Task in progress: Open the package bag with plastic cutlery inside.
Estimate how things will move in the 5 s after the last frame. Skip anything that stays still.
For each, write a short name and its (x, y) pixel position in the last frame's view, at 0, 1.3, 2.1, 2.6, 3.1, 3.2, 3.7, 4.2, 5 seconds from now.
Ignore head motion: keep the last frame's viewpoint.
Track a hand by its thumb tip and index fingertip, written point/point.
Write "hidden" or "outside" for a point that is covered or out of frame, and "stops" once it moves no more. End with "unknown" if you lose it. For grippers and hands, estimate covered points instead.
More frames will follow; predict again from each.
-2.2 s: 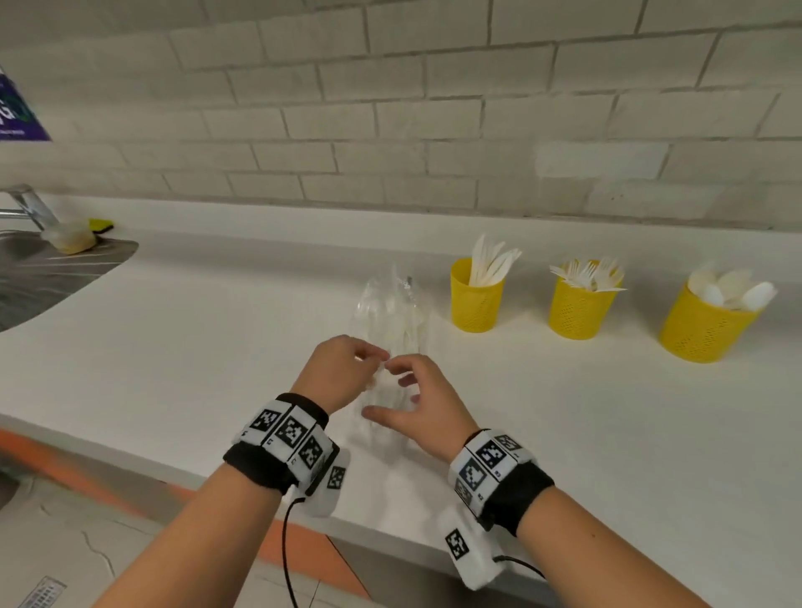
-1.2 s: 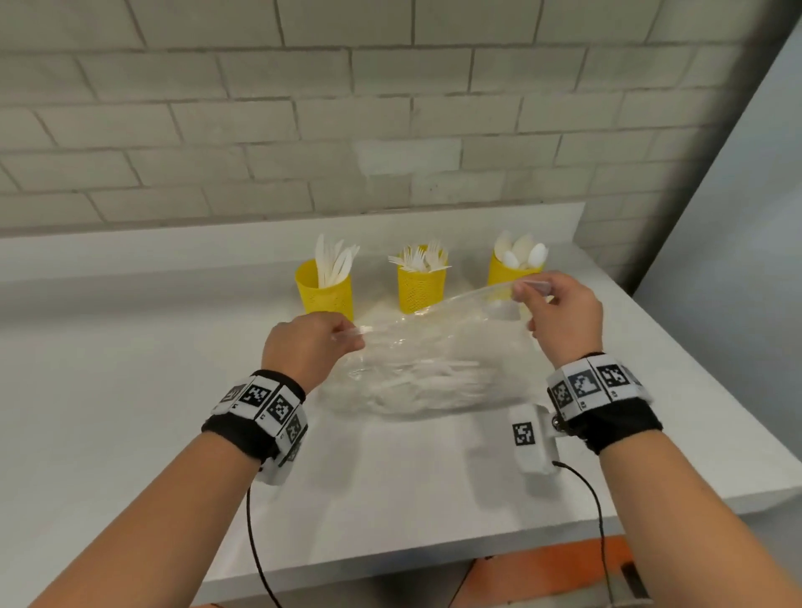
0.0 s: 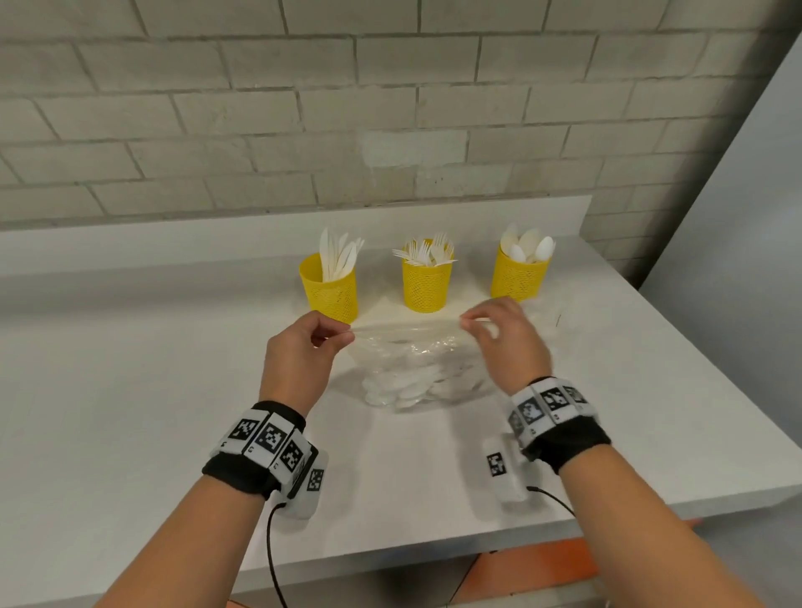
clear plastic cutlery bag: (420, 370) (468, 358) (479, 352) (483, 344) (477, 347) (476, 349) (462, 349) (453, 345) (454, 342)
left hand: (349, 332)/(346, 333) (387, 330)/(385, 308) (399, 329)/(395, 318) (414, 353)/(401, 318) (432, 394)/(404, 304) (434, 393)/(406, 306) (431, 388)/(407, 302) (421, 375)/(399, 303) (411, 368)/(387, 312)
right hand: (467, 317)/(465, 320) (545, 349)/(517, 329) (541, 337)/(545, 323) (554, 336)/(546, 331) (527, 368)/(506, 297) (525, 384)/(501, 306) (495, 364)/(455, 316) (462, 358)/(453, 321) (465, 354)/(466, 315)

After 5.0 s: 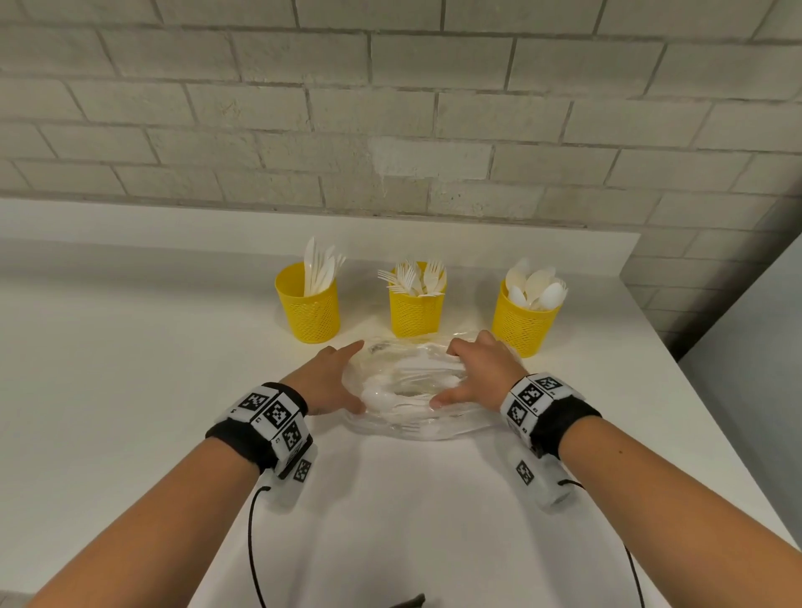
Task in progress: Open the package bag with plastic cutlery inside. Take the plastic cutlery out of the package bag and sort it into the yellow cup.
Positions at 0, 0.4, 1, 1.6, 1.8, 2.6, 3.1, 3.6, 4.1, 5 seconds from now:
clear plastic cutlery bag: (414, 391) (418, 394) (423, 404) (370, 392) stops
bunch of white cutlery, mostly forks: hidden (426, 364) (427, 364) (451, 329) (458, 333) (453, 283) (423, 277) (363, 308) (356, 324) (343, 277)
left hand: (366, 409)/(359, 339) (363, 404)/(359, 337) (366, 402)/(364, 337) (447, 313)/(436, 303) (460, 331)/(454, 313) (462, 343)/(455, 296) (426, 332)/(423, 303) (388, 339)/(386, 329) (385, 348)/(382, 336) (372, 296)/(374, 294)
right hand: (428, 405)/(447, 356) (434, 387)/(459, 365) (440, 381)/(457, 363) (436, 356)/(447, 329) (435, 377)/(451, 342) (422, 294)/(417, 280) (384, 299)/(421, 248) (337, 254)/(352, 264) (353, 275)/(335, 285) (372, 247)/(379, 247)

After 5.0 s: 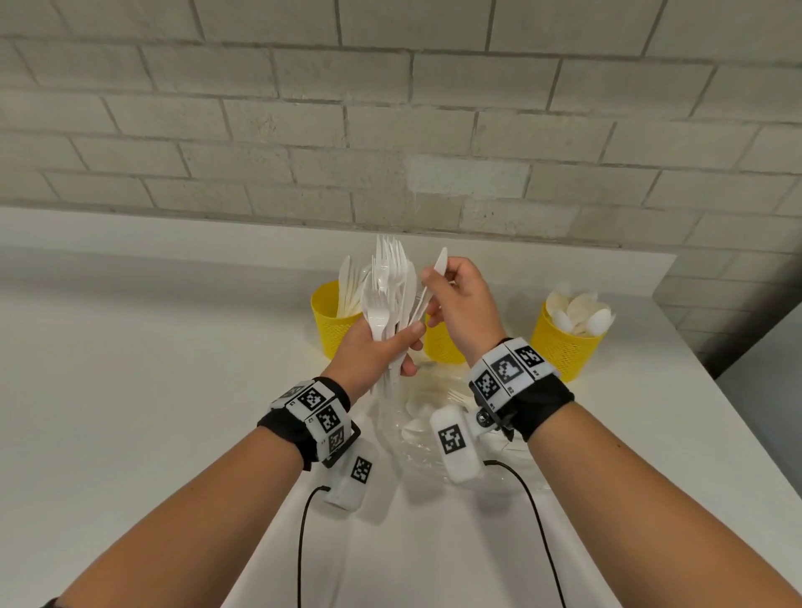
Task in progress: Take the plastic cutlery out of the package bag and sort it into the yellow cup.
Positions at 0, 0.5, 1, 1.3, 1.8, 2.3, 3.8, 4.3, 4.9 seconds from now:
bunch of white cutlery, mostly forks: (390, 301) (352, 294) (302, 274) (312, 273) (295, 272) (312, 266) (358, 280) (388, 268) (402, 261)
white plastic knife: (431, 283) (403, 305) (354, 279) hidden hidden hidden hidden hidden hidden
few white plastic forks: hidden hidden hidden hidden hidden hidden (398, 253) (475, 214) (467, 280)
left hand: (421, 322)/(421, 319) (379, 306)/(383, 306) (330, 289)/(332, 307) (339, 286)/(348, 297) (324, 288)/(327, 291) (336, 295)/(340, 286) (379, 289)/(376, 291) (411, 282)/(398, 292) (418, 271)/(410, 289)
right hand: (423, 272)/(429, 272) (403, 268)/(403, 274) (350, 246)/(358, 245) (329, 256)/(338, 257) (399, 206)/(397, 201) (311, 279)/(326, 274) (366, 250)/(374, 242) (476, 177)/(481, 186) (453, 277)/(463, 274)

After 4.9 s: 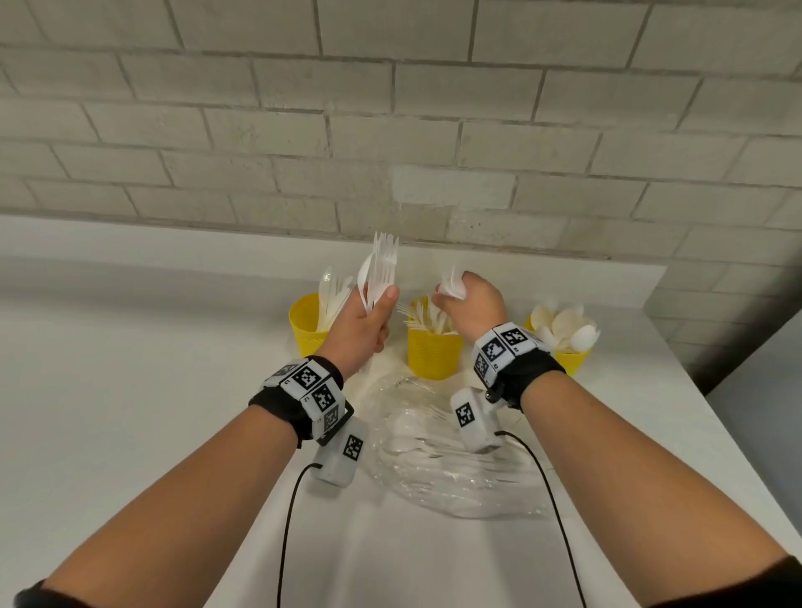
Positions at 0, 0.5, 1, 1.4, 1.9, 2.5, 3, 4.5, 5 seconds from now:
clear plastic cutlery bag: (451, 451) (451, 451) (451, 451) (451, 451) (451, 451) (451, 451) (451, 451) (451, 451) (469, 447)
bunch of white cutlery, mostly forks: (378, 276) (377, 272) (388, 272) (387, 286) (380, 268) (365, 265) (360, 270) hidden hidden
few white plastic forks: (449, 295) (469, 285) hidden hidden hidden hidden hidden hidden hidden
few white plastic forks: hidden hidden hidden (426, 274) (466, 250) (444, 302) hidden hidden hidden
white plastic spoon: hidden hidden hidden hidden hidden hidden hidden (527, 313) (558, 329)
left hand: (394, 286)/(387, 305) (388, 281)/(390, 291) (387, 274)/(410, 291) (396, 273)/(426, 294) (390, 270)/(398, 287) (374, 267)/(389, 287) (358, 270)/(373, 294) (388, 417)/(389, 402) (398, 431)/(406, 382)
right hand: (433, 291)/(444, 288) (478, 223)/(475, 240) (430, 247)/(431, 249) (404, 278)/(413, 268) (459, 239)/(469, 222) (447, 291)/(445, 277) (359, 270)/(364, 272) (546, 279)/(534, 282) (562, 289)/(561, 281)

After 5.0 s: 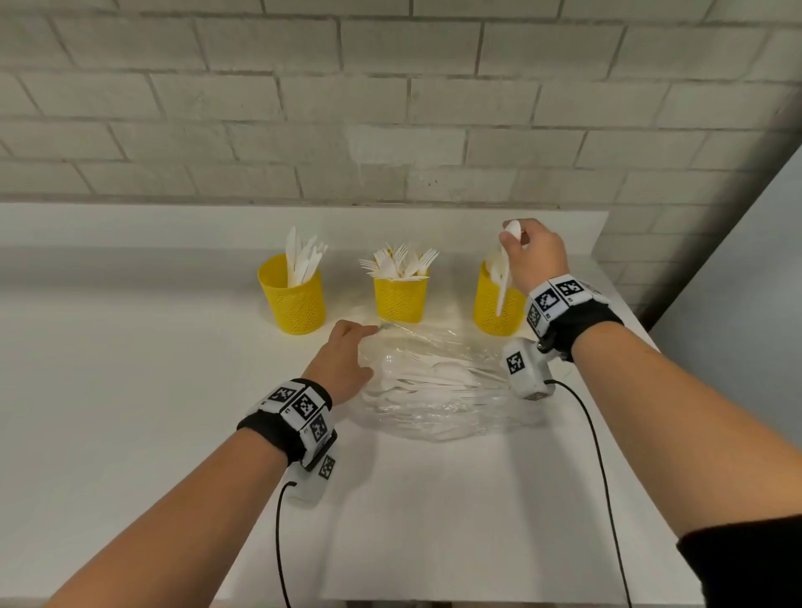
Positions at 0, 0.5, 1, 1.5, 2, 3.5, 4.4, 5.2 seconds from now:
clear plastic cutlery bag: (436, 382) (447, 377) (439, 376) (432, 379) (429, 378) (386, 369) stops
bunch of white cutlery, mostly spoons: hidden hidden hidden (421, 374) (429, 340) (433, 248) (396, 249) (358, 300)
left hand: (369, 370)/(374, 327) (388, 361)/(387, 315) (392, 397)/(386, 328) (395, 395)/(389, 317) (369, 386)/(361, 313) (403, 330)/(405, 331) (371, 259)/(377, 249) (379, 290)/(371, 281)
right hand: (506, 228)/(507, 223) (510, 252)/(509, 235) (465, 395)/(469, 342) (432, 403)/(434, 359) (440, 369)/(449, 352) (417, 269)/(414, 275) (372, 259)/(371, 273) (340, 328)/(353, 334)

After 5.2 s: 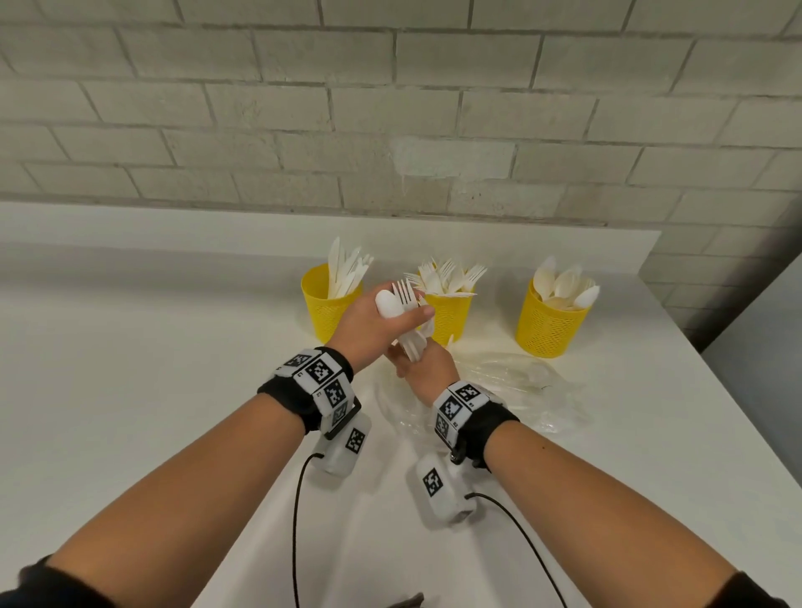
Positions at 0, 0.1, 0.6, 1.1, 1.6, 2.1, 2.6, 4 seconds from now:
bunch of white cutlery, mostly spoons: (405, 316) (405, 314) (409, 276) (390, 258) (391, 258) (399, 272) (400, 271) (382, 261)
white plastic fork: hidden hidden hidden hidden hidden (444, 255) (478, 258) (464, 256)
left hand: (430, 308)/(421, 297) (429, 306)/(420, 298) (440, 300)/(435, 303) (414, 262)/(414, 282) (408, 277)/(415, 273) (420, 278)/(434, 284) (426, 279)/(438, 290) (405, 264)/(420, 266)
right hand: (384, 343)/(396, 349) (389, 339)/(397, 351) (402, 323)/(395, 317) (383, 327)/(384, 323) (409, 314)/(406, 298) (434, 249)/(425, 266) (445, 225)/(442, 231) (443, 237)/(454, 246)

